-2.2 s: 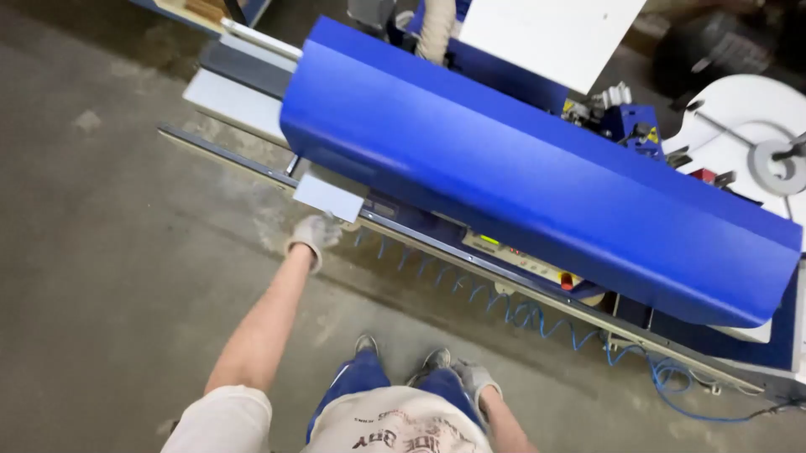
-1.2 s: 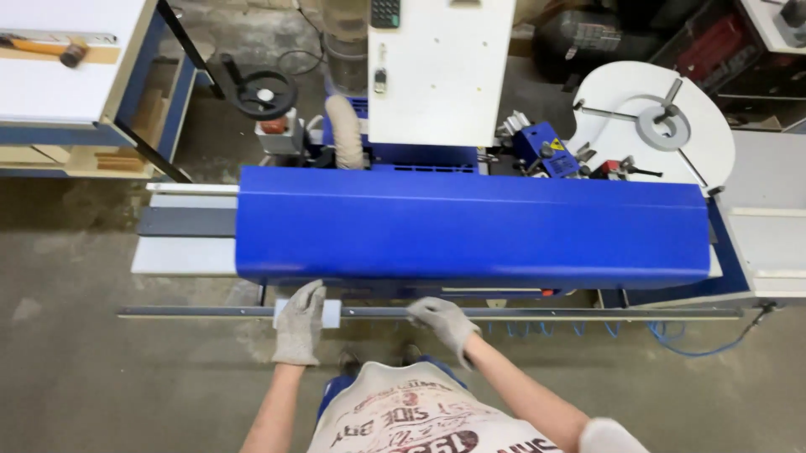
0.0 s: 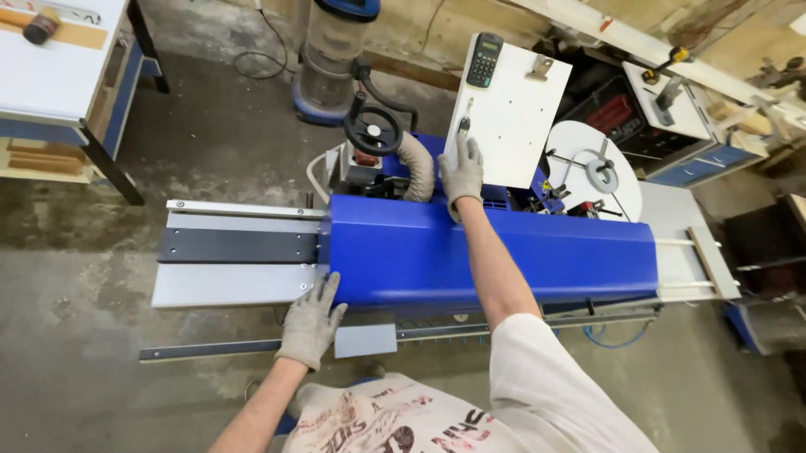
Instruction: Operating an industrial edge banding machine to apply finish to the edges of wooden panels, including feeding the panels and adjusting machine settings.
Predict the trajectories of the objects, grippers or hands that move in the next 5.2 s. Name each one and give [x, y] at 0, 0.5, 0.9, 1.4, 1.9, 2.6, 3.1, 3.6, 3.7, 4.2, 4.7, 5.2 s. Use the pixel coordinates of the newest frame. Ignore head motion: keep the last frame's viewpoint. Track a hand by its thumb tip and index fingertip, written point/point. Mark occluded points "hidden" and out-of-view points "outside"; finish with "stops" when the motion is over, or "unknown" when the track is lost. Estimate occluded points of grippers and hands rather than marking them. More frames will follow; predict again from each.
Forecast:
pair of grey work gloves: hidden hidden hidden hidden hidden [660, 290] [704, 287] [696, 278] [701, 274] [700, 210] [674, 219] [674, 219]
left hand: [345, 305]/[338, 270] [341, 305]/[339, 271] [375, 307]/[364, 288] outside [648, 404]/[645, 403] [704, 282]/[674, 273] [708, 261]/[696, 266] [733, 252]/[728, 262] [753, 260]/[742, 266] [737, 284]/[730, 282] [697, 324]/[691, 323] [638, 301]/[634, 294]
right hand: [441, 157]/[460, 133] [440, 175]/[463, 147] [479, 388]/[478, 380] [600, 442]/[586, 447] [657, 391]/[645, 395] [707, 294]/[698, 294] [787, 273]/[775, 274] [776, 288]/[755, 281] [769, 291]/[751, 268] [730, 227]/[740, 217] [655, 266]/[645, 270] [628, 212]/[611, 223]

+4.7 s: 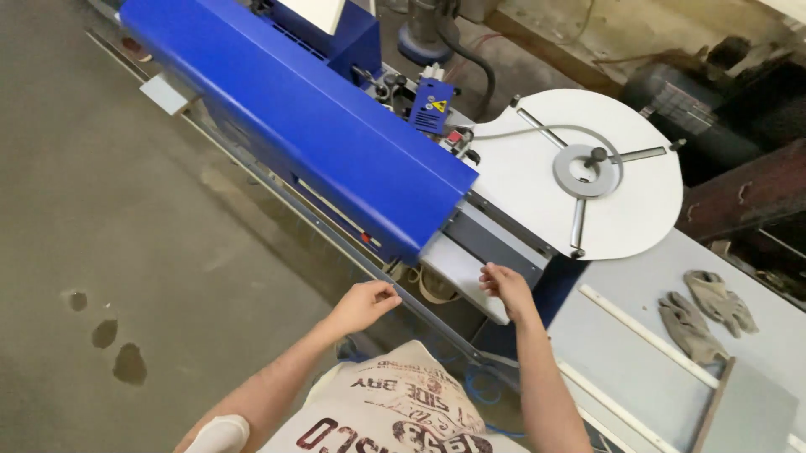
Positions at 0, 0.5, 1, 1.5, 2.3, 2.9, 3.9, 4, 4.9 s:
left hand: [398, 302]/[397, 299] [338, 205]/[338, 192] [356, 166]/[348, 129] [356, 168]/[348, 130] [359, 160]/[349, 129] [358, 160]/[350, 126] [188, 128]/[185, 115] [158, 121]/[155, 109] [101, 10]/outside
right hand: [490, 263]/[486, 270] [473, 150]/[466, 170] [458, 164]/[458, 159] [508, 152]/[482, 154] [494, 155]/[470, 152] [492, 161]/[474, 164] [378, 41]/[390, 55] [294, 27]/[305, 35] outside

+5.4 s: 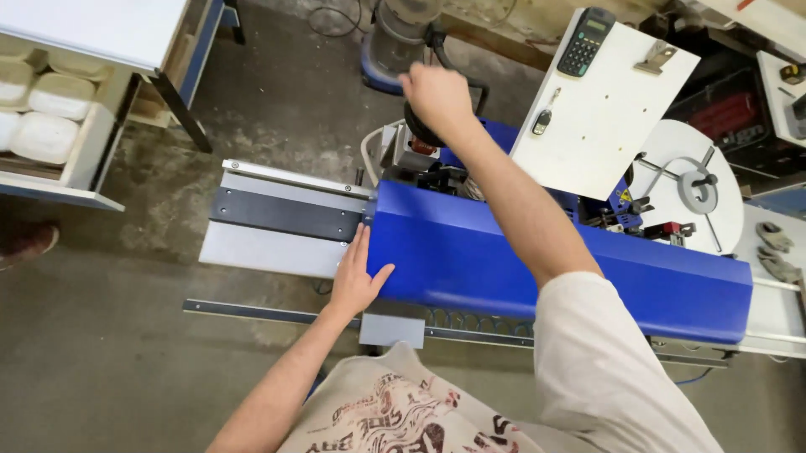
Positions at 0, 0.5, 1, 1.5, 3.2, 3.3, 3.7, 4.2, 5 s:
long blue machine cover: [560, 264] [560, 264] [560, 264] [560, 264] [560, 264] [565, 262] [511, 262] [503, 282] [471, 333]
left hand: [392, 266]/[368, 227] [394, 264]/[369, 225] [390, 265]/[365, 226] [390, 261]/[364, 223] [379, 332]/[373, 327] [380, 331]/[375, 325] [387, 329]/[379, 322] [402, 335]/[392, 324] outside
right hand: [407, 82]/[424, 90] [416, 86]/[432, 97] [435, 61]/[450, 76] [443, 91]/[455, 105] unknown

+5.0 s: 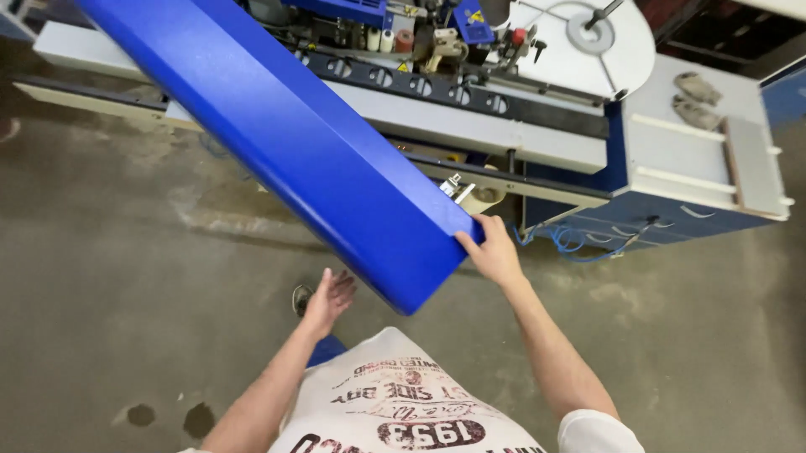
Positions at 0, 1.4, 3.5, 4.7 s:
long blue machine cover: [271, 120] [105, 211] outside hidden
grey laminated panel: hidden hidden [296, 128] [699, 195]
left hand: [326, 267]/[343, 270] [31, 379]/[76, 349] [70, 226]/[48, 223] [596, 230]/[587, 230]
right hand: [457, 234]/[473, 217] outside [326, 152]/[321, 145] [716, 219]/[697, 236]

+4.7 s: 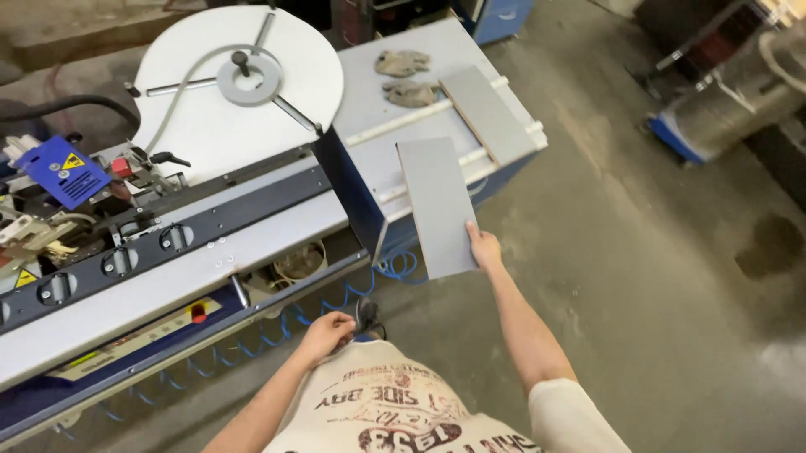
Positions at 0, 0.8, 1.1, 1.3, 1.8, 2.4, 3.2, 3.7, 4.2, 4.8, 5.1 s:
grey laminated panel: [438, 208] [422, 168] [412, 160] stops
white compartment drawer: hidden hidden hidden hidden hidden hidden hidden hidden [465, 186] [464, 203] [472, 216]
grey edge banding strip: [176, 94] [176, 94] [176, 94] [176, 94] [177, 126] [164, 128] [181, 120] [162, 123] stops
left hand: [355, 324]/[354, 321] [321, 294]/[321, 297] [199, 320]/[196, 322] [98, 335]/[90, 336] [50, 338]/[23, 346] [48, 335]/[24, 345] [53, 281]/[52, 286] [48, 309]/[45, 313] unknown
right hand: [467, 222]/[470, 238] [439, 163]/[451, 160] [273, 151]/[274, 150] [193, 142]/[171, 130] [191, 123]/[188, 120] [165, 151]/[159, 146] [166, 142]/[166, 141] [225, 148]/[221, 136] [467, 250]/[467, 243] [473, 216]/[475, 216] [497, 254]/[496, 245]

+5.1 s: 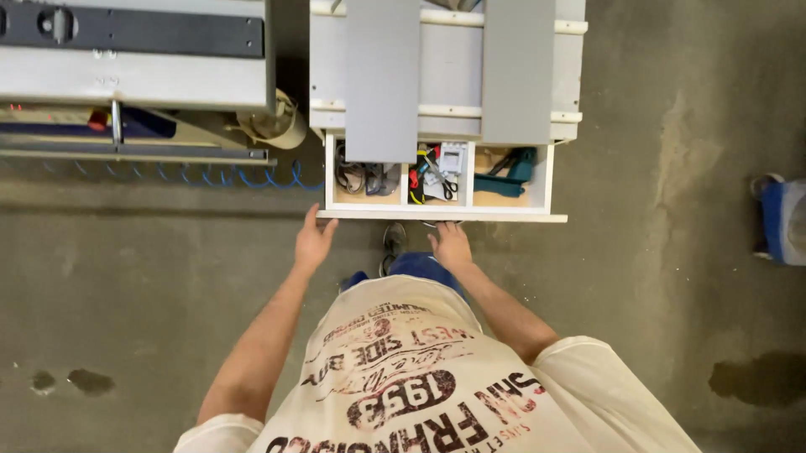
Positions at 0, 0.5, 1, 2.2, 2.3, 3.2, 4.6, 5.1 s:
white compartment drawer: [438, 179] [439, 190] [413, 184] stops
black-handled scissors: [448, 186] [448, 186] [438, 226] outside outside outside outside outside
left hand: [332, 220]/[317, 209] [329, 259]/[322, 253] [284, 273]/[280, 265] outside outside outside outside outside
right hand: [429, 235]/[435, 225] [439, 241]/[443, 237] [444, 231]/[453, 228] outside outside outside outside outside

